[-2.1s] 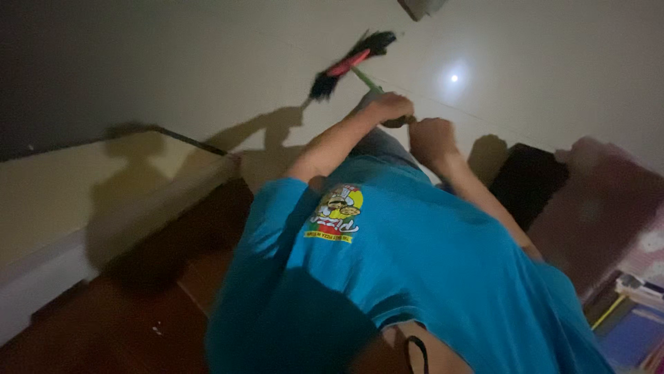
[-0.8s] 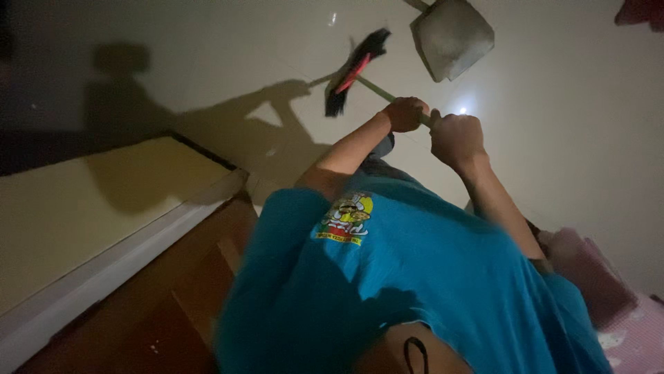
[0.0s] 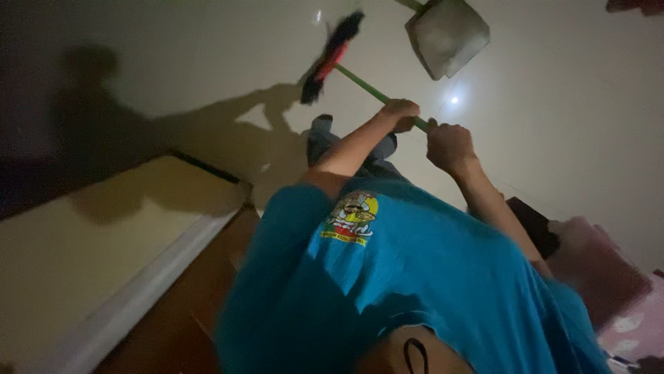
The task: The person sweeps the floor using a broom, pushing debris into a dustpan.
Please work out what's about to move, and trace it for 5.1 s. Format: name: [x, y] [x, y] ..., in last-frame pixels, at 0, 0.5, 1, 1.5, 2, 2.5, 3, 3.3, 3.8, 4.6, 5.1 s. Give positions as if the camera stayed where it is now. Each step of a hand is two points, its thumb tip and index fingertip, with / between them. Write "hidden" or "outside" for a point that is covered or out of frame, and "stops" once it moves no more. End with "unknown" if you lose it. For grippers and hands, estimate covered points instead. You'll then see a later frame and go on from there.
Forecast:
broom with green handle, red head and black bristles: [364, 85] [344, 72] [383, 90] [327, 85] [387, 83] [343, 87] [395, 82] [345, 64] [338, 28] outside [422, 18]
left hand: [405, 121]/[403, 124] [377, 114]/[372, 116] [430, 122]/[424, 124] [374, 112]/[371, 115] [427, 120]/[424, 121] [392, 112]/[377, 112] [435, 120]/[434, 117] [388, 103]/[387, 102] [376, 86]/[365, 86] [408, 35]/[407, 32] [432, 99]/[434, 97]
right hand: [435, 137]/[436, 128] [386, 128]/[391, 121] [444, 137]/[442, 129] [381, 131]/[387, 116] [444, 136]/[446, 139] [389, 134]/[398, 124] [462, 138]/[454, 127] [410, 119]/[405, 103] [380, 104]/[382, 95] [416, 48]/[419, 43] [446, 118]/[444, 101]

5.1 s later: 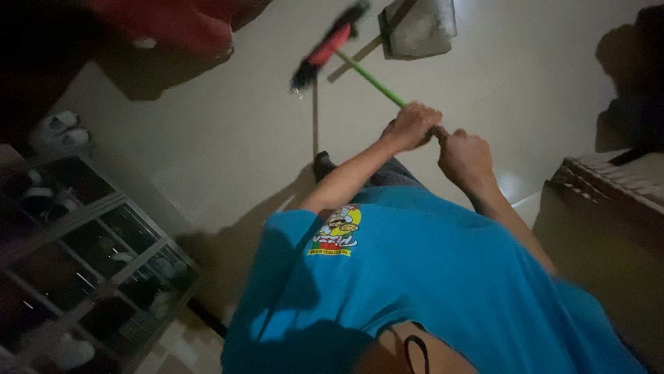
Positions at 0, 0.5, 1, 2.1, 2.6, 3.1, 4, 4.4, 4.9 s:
broom with green handle, red head and black bristles: [373, 80] [368, 74] [369, 101] [329, 143] [406, 147] [401, 168] [437, 152] [437, 124] [456, 145]
left hand: [431, 126]/[433, 124] [397, 127]/[396, 122] [403, 146]/[403, 141] [373, 160]/[372, 158] [456, 172]/[455, 169] [453, 189]/[448, 186] [467, 192]/[466, 192] [459, 172]/[457, 171] [472, 200]/[474, 195]
right hand: [447, 144]/[437, 130] [401, 141]/[405, 127] [409, 163]/[412, 153] [382, 168]/[387, 168] [476, 190]/[462, 177] [475, 207]/[461, 198] [497, 218]/[485, 199] [481, 198]/[477, 180] [485, 226]/[488, 205]

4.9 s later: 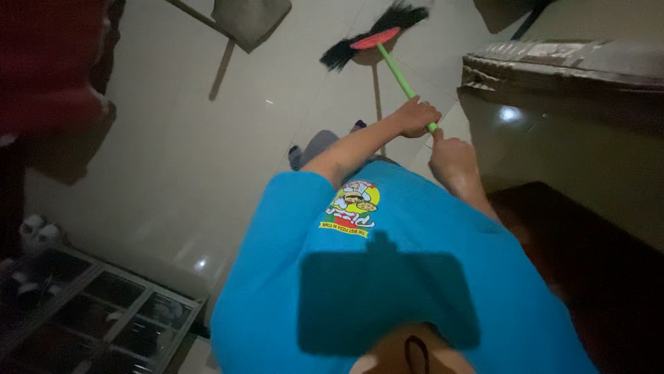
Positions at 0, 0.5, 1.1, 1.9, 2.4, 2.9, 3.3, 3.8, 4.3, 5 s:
broom with green handle, red head and black bristles: [397, 73] [378, 44] [371, 48] [342, 52] [385, 82] [324, 75] [348, 90] [312, 86] [319, 93] [347, 44]
left hand: [430, 127]/[431, 122] [415, 98]/[414, 90] [412, 102]/[412, 95] [396, 89]/[399, 81] [446, 109]/[446, 101] [389, 91]/[391, 84] [413, 98]/[413, 90] [380, 85]/[382, 76] [379, 92]/[374, 82] [398, 41]/[395, 34]
right hand: [441, 151]/[441, 129] [425, 112]/[419, 91] [422, 118]/[418, 101] [415, 100]/[410, 88] [459, 111]/[456, 104] [412, 99]/[399, 83] [421, 98]/[425, 98] [394, 80]/[402, 77] [387, 82]/[402, 84] [383, 50]/[385, 53]

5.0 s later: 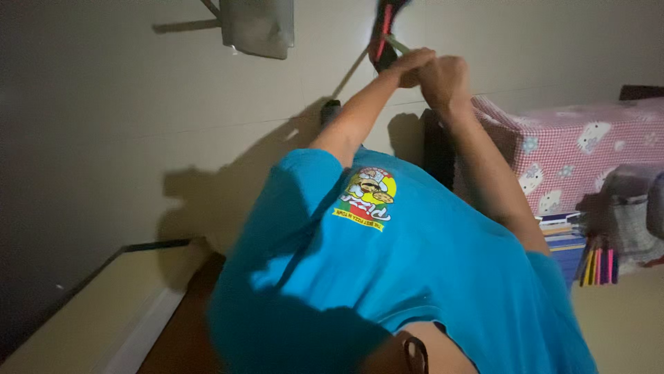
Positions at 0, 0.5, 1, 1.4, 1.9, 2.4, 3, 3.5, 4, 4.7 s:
broom with green handle, red head and black bristles: [398, 46] [362, 54] [332, 63] [353, 43] [344, 52] [328, 61] [340, 61] [371, 59] [383, 70] [372, 71]
left hand: [435, 71]/[434, 63] [401, 54]/[407, 45] [384, 51]/[380, 50] [416, 40]/[415, 42] [404, 41]/[403, 37] [384, 46]/[379, 53] [389, 60]/[387, 63] [427, 76]/[425, 79] [445, 95]/[443, 98] [408, 98]/[407, 97]
right hand: [433, 71]/[434, 75] [405, 48]/[407, 52] [400, 45]/[404, 53] [429, 40]/[425, 45] [409, 34]/[414, 45] [392, 47]/[397, 52] [396, 63]/[398, 68] [440, 84]/[435, 82] [471, 104]/[477, 103] [430, 103]/[427, 96]

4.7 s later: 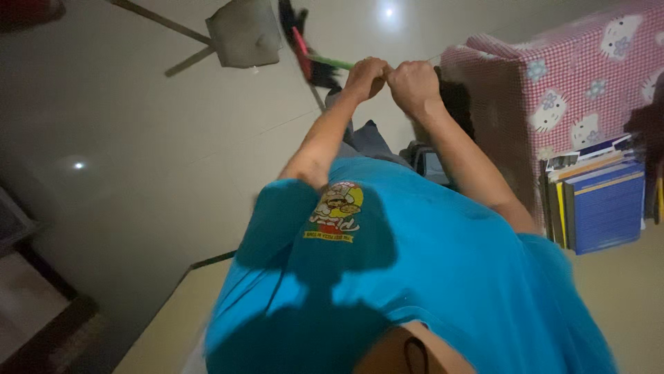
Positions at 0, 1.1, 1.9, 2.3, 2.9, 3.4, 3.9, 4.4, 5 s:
broom with green handle, red head and black bristles: [334, 62] [376, 73] [360, 73] [382, 65] [391, 59] [368, 66] [345, 69] [349, 63] [320, 58]
left hand: [383, 75]/[382, 75] [433, 104]/[439, 102] [399, 95]/[402, 92] [437, 100]/[438, 97] [432, 92]/[443, 83] [423, 92]/[428, 91] [396, 92]/[403, 83] [410, 85]/[415, 81] [394, 65]/[399, 62]
right hand: [399, 78]/[395, 71] [463, 116]/[465, 108] [414, 98]/[414, 97] [467, 116]/[469, 104] [454, 97]/[450, 90] [463, 99]/[452, 86] [415, 94]/[407, 83] [438, 95]/[430, 80] [432, 70]/[425, 62]

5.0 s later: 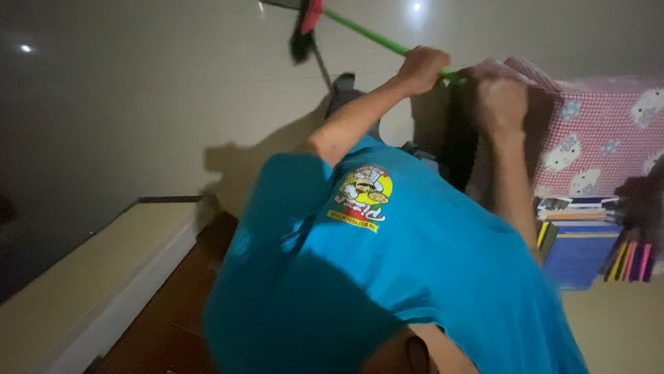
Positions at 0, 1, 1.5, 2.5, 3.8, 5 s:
broom with green handle, red head and black bristles: [370, 34] [360, 51] [316, 39] [343, 22] [366, 59] [353, 25]
left hand: [435, 70]/[440, 69] [420, 85]/[418, 79] [377, 65]/[374, 62] [398, 33]/[398, 36] [432, 83]/[429, 84] [410, 75]/[410, 68]
right hand: [477, 89]/[472, 79] [434, 95]/[438, 85] [395, 74]/[387, 64] [412, 44]/[410, 40] [436, 97]/[442, 85] [423, 93]/[428, 81]

